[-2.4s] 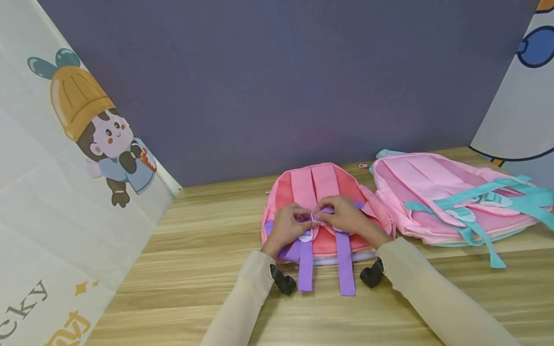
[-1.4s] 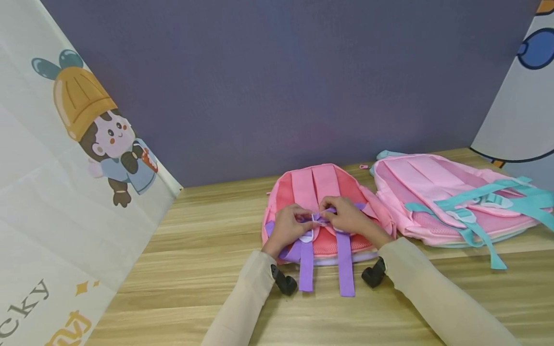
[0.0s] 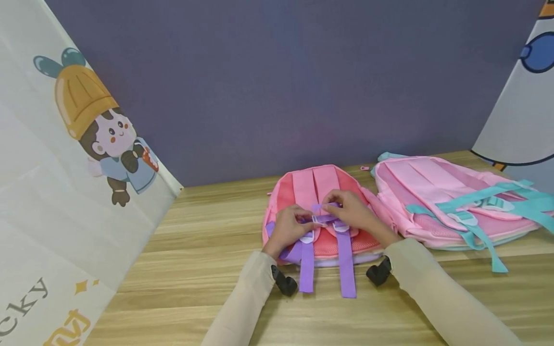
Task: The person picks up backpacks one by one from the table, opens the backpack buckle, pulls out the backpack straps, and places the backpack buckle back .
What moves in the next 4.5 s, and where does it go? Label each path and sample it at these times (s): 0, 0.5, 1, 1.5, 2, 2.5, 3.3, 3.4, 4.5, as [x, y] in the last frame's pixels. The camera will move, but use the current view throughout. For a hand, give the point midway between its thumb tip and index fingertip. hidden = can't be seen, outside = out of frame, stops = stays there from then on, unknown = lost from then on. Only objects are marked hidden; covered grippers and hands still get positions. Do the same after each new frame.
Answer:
right hand: [327, 208] [330, 203] [337, 195] [342, 191] [349, 185] [357, 184] [369, 200] [369, 203] [321, 216]

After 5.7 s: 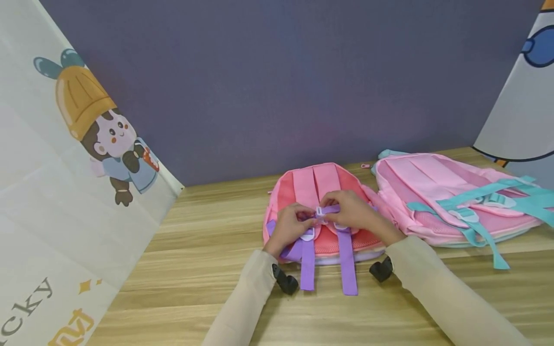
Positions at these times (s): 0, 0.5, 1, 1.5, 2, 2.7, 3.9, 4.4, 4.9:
right hand: [325, 215] [326, 213] [327, 211] [325, 214] [327, 214] [333, 208] [329, 213] [331, 210] [337, 205]

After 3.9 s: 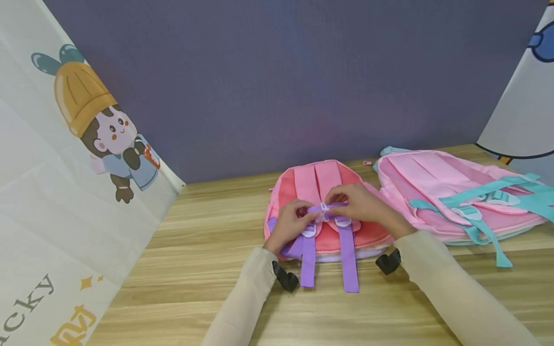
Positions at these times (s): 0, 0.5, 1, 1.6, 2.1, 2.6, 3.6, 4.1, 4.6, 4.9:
right hand: [330, 210] [333, 208] [339, 203] [330, 205] [329, 204] [333, 200] [339, 192] [341, 192] [346, 183] [348, 179]

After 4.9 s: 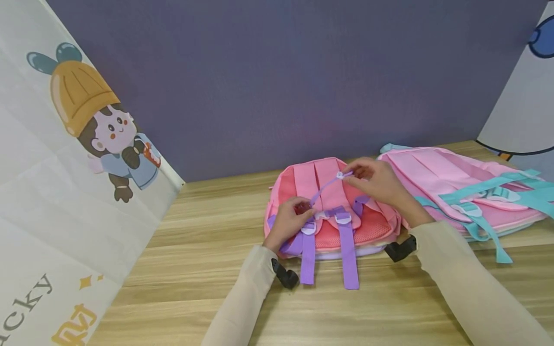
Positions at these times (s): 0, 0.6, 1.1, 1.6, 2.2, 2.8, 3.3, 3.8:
right hand: [348, 177] [359, 177] [369, 187] [376, 194] [378, 196] [379, 198] [380, 196] [386, 187]

